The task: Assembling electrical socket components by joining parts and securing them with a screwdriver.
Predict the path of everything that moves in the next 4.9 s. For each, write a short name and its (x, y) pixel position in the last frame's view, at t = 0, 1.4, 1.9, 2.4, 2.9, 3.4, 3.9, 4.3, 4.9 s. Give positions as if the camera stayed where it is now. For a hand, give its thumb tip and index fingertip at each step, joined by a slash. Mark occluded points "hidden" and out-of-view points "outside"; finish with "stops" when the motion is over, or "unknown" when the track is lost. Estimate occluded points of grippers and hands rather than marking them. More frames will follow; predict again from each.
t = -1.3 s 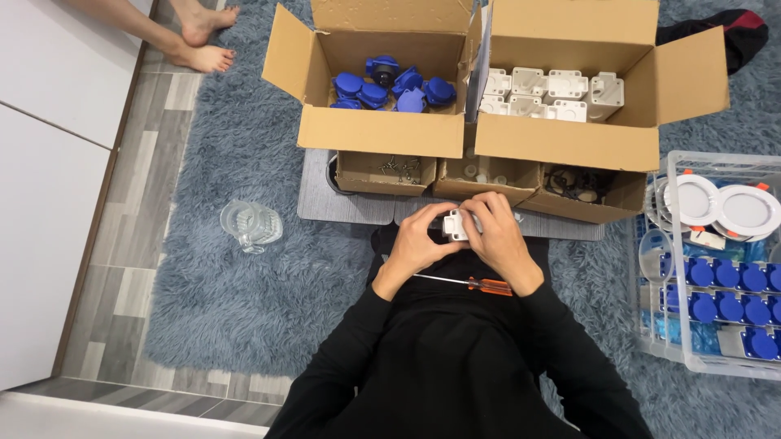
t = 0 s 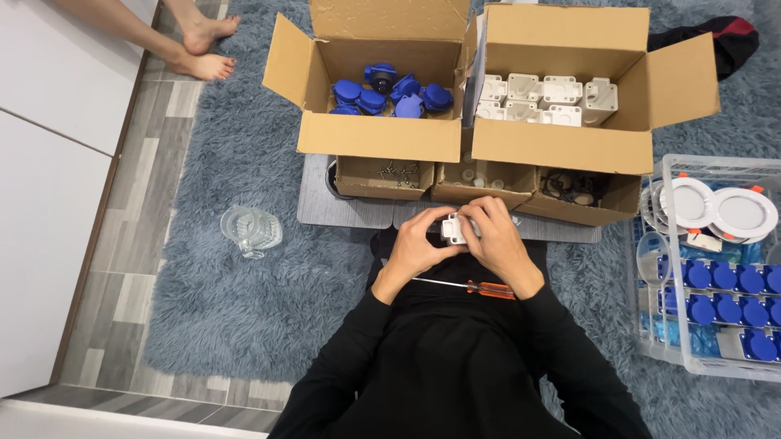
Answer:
right hand: (461, 216)/(460, 214) (464, 218)/(462, 217) (482, 230)/(478, 224) (476, 241)/(470, 239) stops

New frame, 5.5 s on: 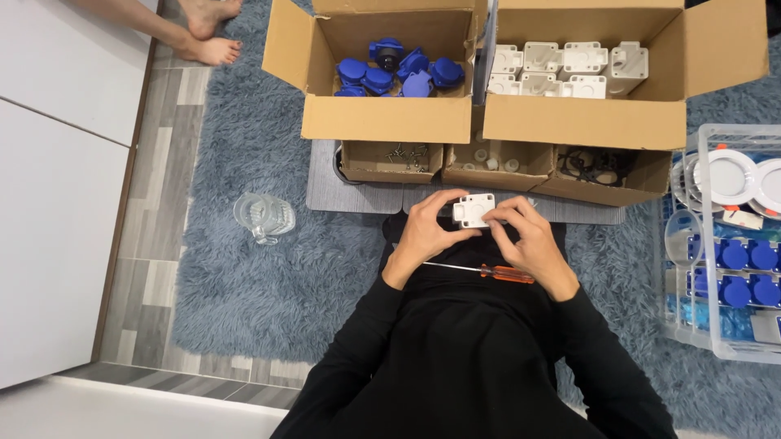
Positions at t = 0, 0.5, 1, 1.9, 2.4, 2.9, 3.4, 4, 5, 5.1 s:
white plastic socket housing: (473, 210) (475, 210) (474, 210) (475, 210) (475, 211) (475, 211) (477, 212) (472, 223) (486, 227) (487, 229)
left hand: (477, 235)/(467, 194) (477, 234)/(468, 194) (477, 234)/(467, 194) (478, 235)/(469, 194) (478, 235)/(469, 195) (478, 235)/(469, 194) (479, 235)/(469, 194) (487, 236)/(478, 196) (485, 253)/(486, 220) (489, 257)/(484, 210)
right hand: (493, 221)/(486, 220) (491, 219)/(485, 218) (492, 219)/(486, 218) (492, 219)/(487, 219) (492, 220)/(487, 219) (492, 223)/(487, 221) (513, 215)/(506, 211) (512, 217)/(511, 213) (494, 247)/(506, 202) (494, 249)/(507, 205)

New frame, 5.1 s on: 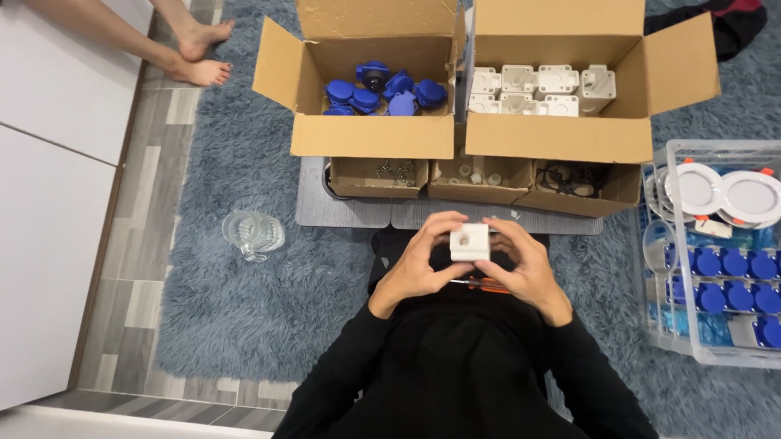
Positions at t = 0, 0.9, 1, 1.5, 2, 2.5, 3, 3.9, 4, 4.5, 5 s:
white plastic socket housing: (470, 241) (466, 243) (466, 242) (473, 241) (471, 242) (473, 244) (472, 244) (478, 242) (474, 239) (559, 136) (592, 104)
left hand: (473, 268)/(465, 224) (457, 248)/(462, 214) (460, 251)/(462, 216) (472, 268)/(463, 215) (471, 266)/(466, 220) (472, 271)/(468, 221) (467, 258)/(468, 219) (474, 265)/(470, 217) (472, 266)/(470, 220) (467, 250)/(462, 214) (465, 246)/(460, 219)
right hand: (477, 261)/(487, 219) (474, 265)/(472, 231) (474, 266)/(474, 229) (483, 260)/(483, 220) (483, 259)/(483, 220) (483, 258)/(483, 213) (477, 267)/(475, 246) (486, 253)/(481, 217) (480, 260)/(474, 226) (567, 159)/(589, 103) (593, 117)/(590, 89)

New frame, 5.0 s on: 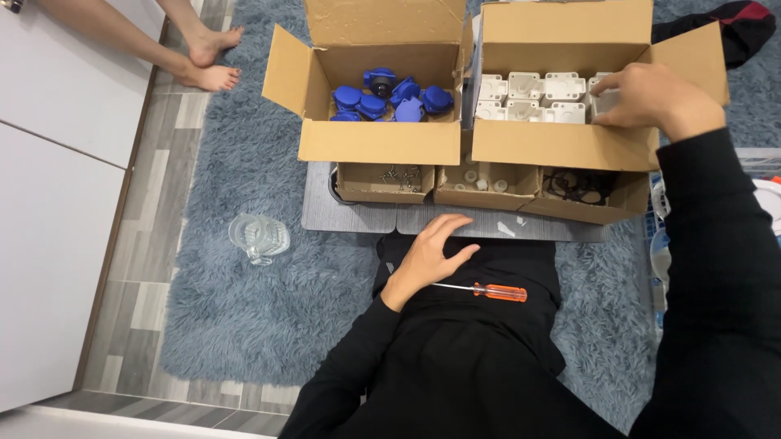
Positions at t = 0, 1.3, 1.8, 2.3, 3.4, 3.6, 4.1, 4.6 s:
assembled white socket with blue cap: hidden outside outside (749, 272) (470, 237) stops
left hand: (474, 249)/(469, 221) (502, 239)/(502, 220) (492, 238)/(487, 222) (481, 251)/(477, 233) (472, 238)/(468, 230) (483, 233)/(451, 238) (470, 238)/(465, 228) (476, 242)/(483, 227)
right hand: (605, 119)/(601, 90) outside unknown

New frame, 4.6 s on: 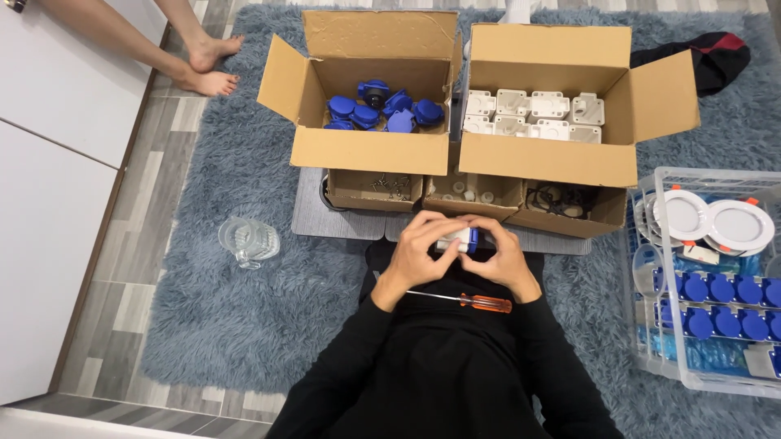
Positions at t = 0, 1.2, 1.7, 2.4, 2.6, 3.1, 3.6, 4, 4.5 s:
orange-handled screwdriver: (464, 299) (464, 299) (464, 299) (464, 299) (463, 304) (502, 304) (560, 287) (556, 280) (555, 275)
left hand: (460, 240)/(466, 225) (463, 232)/(461, 226) (480, 208)/(480, 204) (468, 250)/(469, 226) (464, 252)/(464, 228) stops
right hand: (456, 253)/(469, 224) (457, 254)/(467, 226) (459, 254)/(470, 223) (486, 278)/(484, 258) (476, 314)/(472, 298) (524, 298)/(519, 289) (591, 285)/(588, 278) (587, 280)/(582, 271) (584, 270)/(572, 273)

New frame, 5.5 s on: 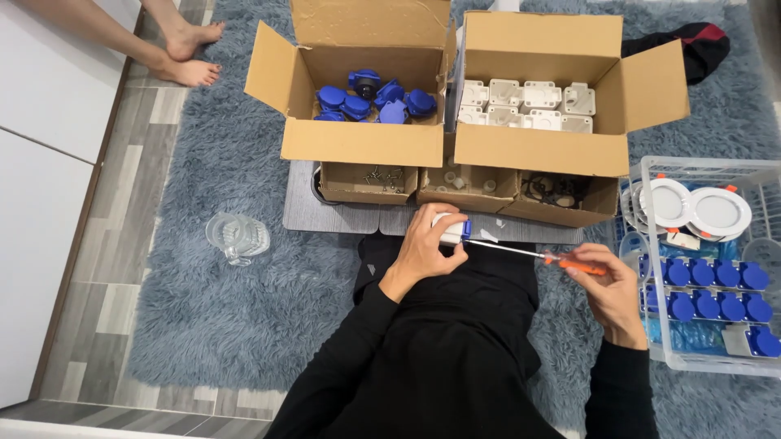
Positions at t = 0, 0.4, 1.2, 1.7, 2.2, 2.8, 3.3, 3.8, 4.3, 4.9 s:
right hand: (566, 269)/(577, 255) (577, 254)/(579, 241) (578, 270)/(585, 250) (577, 270)/(585, 251) (579, 270)/(585, 250) (585, 268)/(590, 247) (586, 261)/(588, 238) (582, 261)/(574, 252) (576, 277)/(582, 250) (578, 274)/(583, 260)

